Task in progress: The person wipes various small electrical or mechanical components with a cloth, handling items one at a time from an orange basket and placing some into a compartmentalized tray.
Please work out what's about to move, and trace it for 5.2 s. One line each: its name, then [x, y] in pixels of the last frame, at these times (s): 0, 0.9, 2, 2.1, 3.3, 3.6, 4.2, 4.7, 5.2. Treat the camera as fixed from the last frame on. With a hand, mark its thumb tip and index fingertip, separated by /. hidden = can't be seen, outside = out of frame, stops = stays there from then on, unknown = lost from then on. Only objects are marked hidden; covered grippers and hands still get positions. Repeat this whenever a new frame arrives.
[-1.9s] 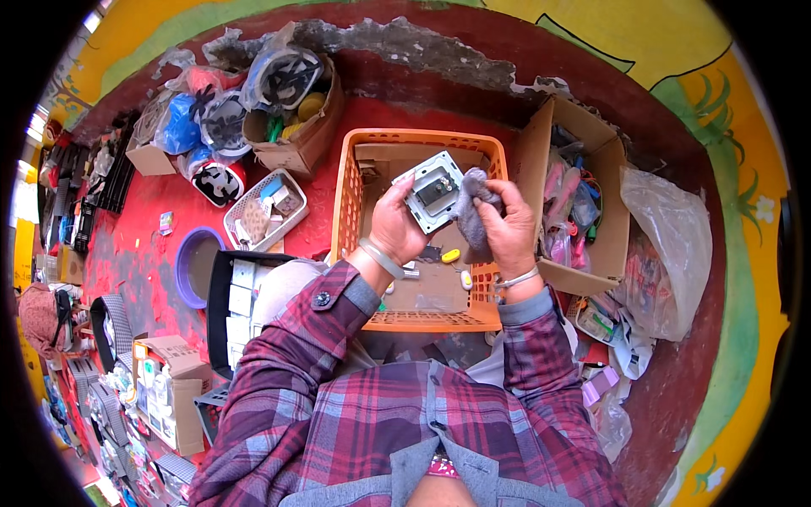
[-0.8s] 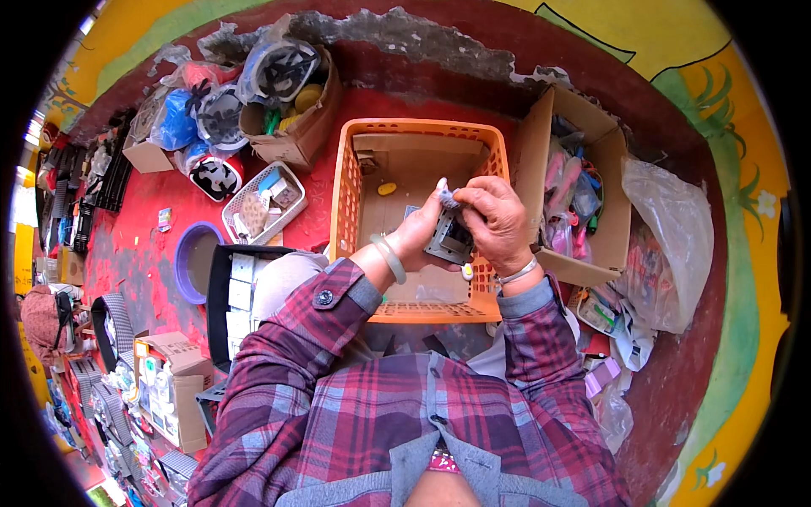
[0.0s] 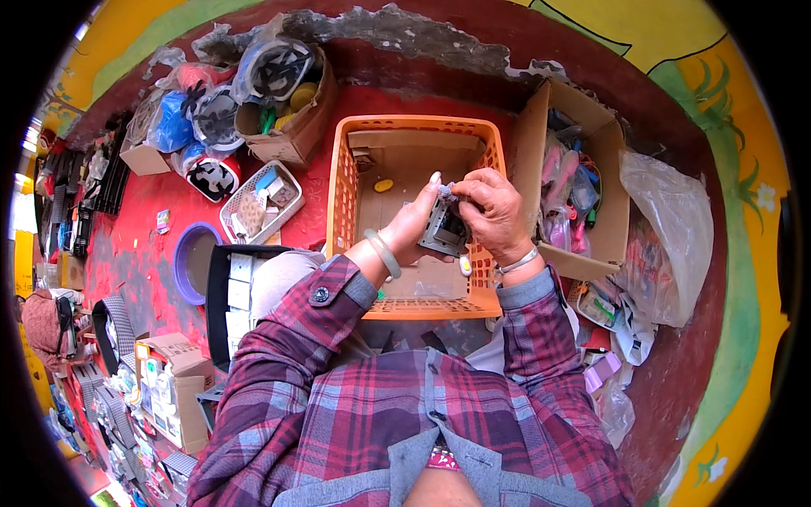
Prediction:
white square wall socket plate: [445, 228] [444, 230] [448, 224] [447, 225] [420, 177] [421, 181] [447, 206] [413, 168] [431, 160]
grey wiping cloth: [449, 193] [449, 196] [486, 203] [485, 206] [489, 200] [458, 212] [488, 198] [476, 210] [443, 229]
left hand: [431, 174]/[464, 204] [435, 177]/[467, 209] [428, 171]/[477, 206] [430, 173]/[477, 208] [374, 144]/[444, 153] [369, 155]/[432, 152] [412, 158]/[467, 183] [363, 144]/[427, 139] [397, 160]/[420, 127]
right hand: [465, 201]/[457, 192] [466, 199]/[460, 189] [481, 202]/[477, 177] [480, 204]/[475, 180] [498, 177]/[483, 167] [456, 193]/[452, 181] [482, 179]/[477, 167] [478, 179]/[467, 177] [446, 189]/[434, 182]

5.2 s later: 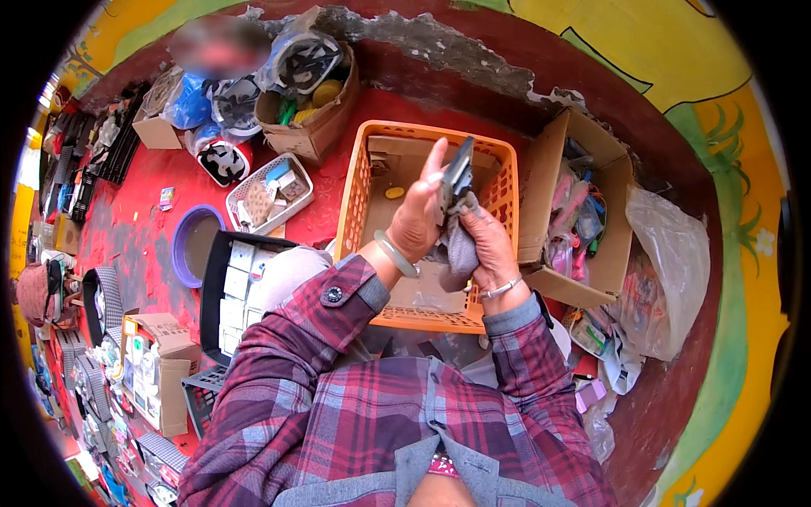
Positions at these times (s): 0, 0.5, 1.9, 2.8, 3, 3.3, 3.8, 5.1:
white square wall socket plate: [456, 175] [456, 191] [469, 213] [462, 206] [457, 193] [468, 208] [445, 184] [442, 181]
grey wiping cloth: [459, 243] [491, 220] [506, 215] [495, 221] [481, 236] [517, 215] [478, 214] [494, 235]
left hand: [428, 171]/[449, 142] [432, 157]/[466, 156] [458, 186]/[481, 176] [448, 176]/[471, 168] [443, 170]/[466, 160] [443, 174]/[471, 170] [408, 156]/[445, 148] [404, 156]/[439, 146]
right hand: [466, 205]/[455, 196] [482, 205]/[483, 195] [502, 195]/[506, 184] [490, 203]/[493, 189] [480, 212]/[481, 199] [529, 191]/[536, 180] [490, 222]/[480, 205] [493, 217]/[489, 203]

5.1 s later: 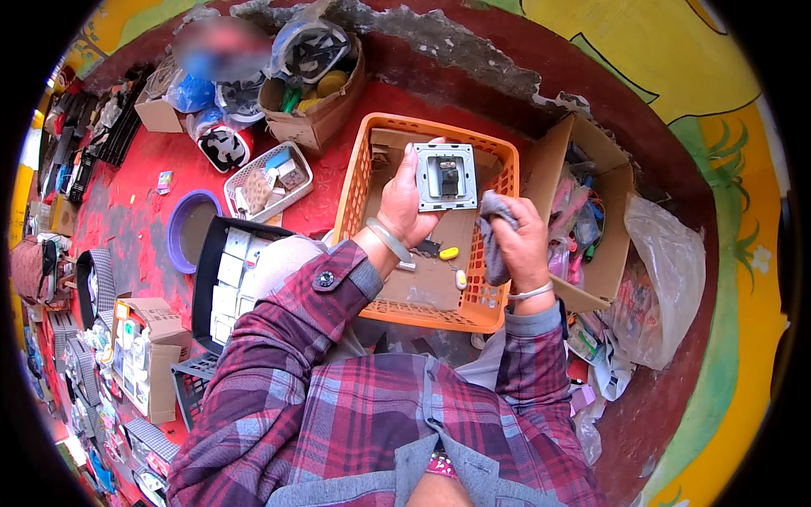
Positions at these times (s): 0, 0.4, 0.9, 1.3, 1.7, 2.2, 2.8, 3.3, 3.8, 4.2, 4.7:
white square wall socket plate: [445, 176] [448, 176] [472, 203] [478, 231] [477, 250] [477, 253] [476, 251] [476, 215] [474, 211] [470, 221] [455, 197]
grey wiping cloth: [494, 233] [492, 249] [504, 234] [515, 226] [495, 228] [490, 229] [492, 231] [533, 246] [522, 233] [501, 215] [471, 232]
left hand: [408, 149]/[443, 142] [414, 147]/[444, 140] [456, 175]/[482, 170] [485, 223]/[496, 205] [485, 259]/[492, 233] [485, 265]/[491, 239] [484, 266]/[489, 239] [477, 213]/[487, 192] [471, 195]/[483, 190] [456, 179]/[483, 193] [427, 162]/[453, 168]
right hand: [494, 216]/[491, 201] [491, 226]/[488, 215] [501, 214]/[505, 208] [518, 222]/[518, 208] [499, 231]/[495, 220] [498, 234]/[496, 226] [500, 236]/[496, 226] [547, 218]/[543, 197] [529, 207]/[532, 195] [504, 213]/[506, 196] [475, 231]/[477, 221]

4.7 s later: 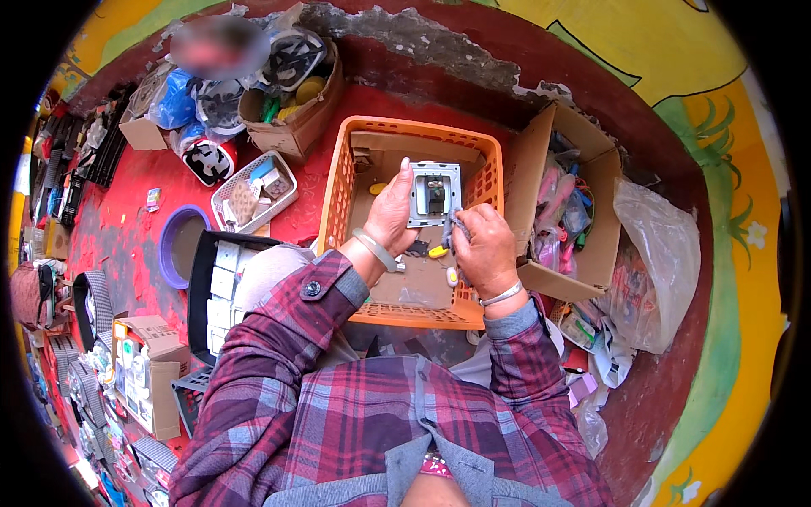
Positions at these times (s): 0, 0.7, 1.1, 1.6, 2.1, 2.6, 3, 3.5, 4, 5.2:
white square wall socket plate: [435, 195] [455, 201] [456, 205] [438, 184] [441, 196] [445, 200] [454, 226] [450, 249] [451, 251] [442, 243]
grey wiping cloth: [452, 229] [439, 223] [445, 226] [520, 221] [473, 204] [472, 219] [492, 217] [480, 220] [480, 220] [483, 236]
left hand: [403, 162]/[431, 166] [426, 183]/[455, 176] [431, 189]/[460, 184] [398, 155]/[441, 156] [404, 161]/[446, 164] [412, 160]/[453, 167] [446, 186]/[470, 207] [455, 205]/[466, 231] [455, 206]/[466, 231] [444, 198]/[450, 227]
right hand: [457, 228]/[458, 218] [439, 222]/[441, 212] [444, 216]/[446, 208] [549, 190]/[541, 179] [479, 212]/[495, 166] [473, 206]/[480, 175] [485, 212]/[491, 179] [470, 227]/[474, 194] [472, 229]/[469, 199] [477, 239]/[467, 216]

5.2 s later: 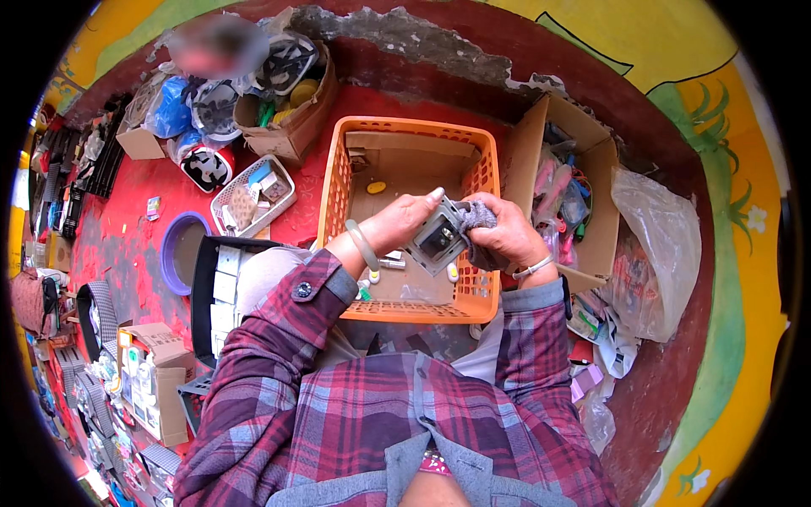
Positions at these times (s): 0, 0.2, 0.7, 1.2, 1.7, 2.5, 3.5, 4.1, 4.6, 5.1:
white square wall socket plate: [438, 237] [436, 232] [435, 255] [433, 253] [431, 230] [432, 222] [452, 211] [449, 250] [443, 249] [439, 194]
left hand: [438, 193]/[446, 221] [436, 186]/[443, 219] [446, 210]/[450, 235] [445, 204]/[449, 235] [431, 181]/[441, 213] [415, 164]/[435, 196] [441, 197]/[454, 193] [449, 232]/[452, 236] [446, 232]/[450, 235] [422, 187]/[434, 183]
right hand: [473, 232]/[461, 210] [475, 234]/[463, 212] [460, 237]/[454, 221] [453, 225]/[452, 222] [470, 227]/[458, 214] [495, 211]/[482, 200] [485, 201]/[486, 193] [463, 222]/[463, 210] [466, 229]/[465, 219] [483, 203]/[481, 201]

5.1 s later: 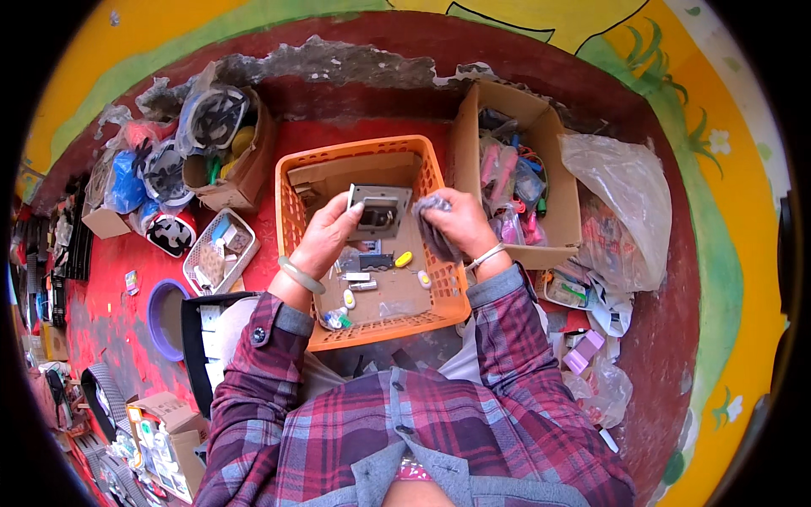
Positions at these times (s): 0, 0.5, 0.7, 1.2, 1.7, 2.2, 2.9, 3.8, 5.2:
white square wall socket plate: [378, 212] [402, 198] [386, 211] [372, 209] [390, 222] [374, 225] [150, 326] [250, 373] hidden
grey wiping cloth: [435, 227] [437, 217] [427, 218] [381, 197] [423, 195] [365, 214] [456, 272] [441, 283] [487, 278]
left hand: [359, 209]/[371, 202] [379, 234]/[370, 177] [347, 187]/[380, 183] [343, 191]/[384, 182] [356, 205]/[392, 199] [360, 211]/[388, 198] [142, 341]/[142, 312] [259, 372]/[256, 368] [203, 264]/[204, 255]
right hand: [425, 208]/[424, 207] [426, 196]/[418, 181] [412, 200]/[406, 183] [374, 226]/[381, 182] [429, 174]/[425, 167] [373, 230]/[367, 198] [462, 253]/[447, 246] [438, 264]/[430, 259] [513, 224]/[489, 248]

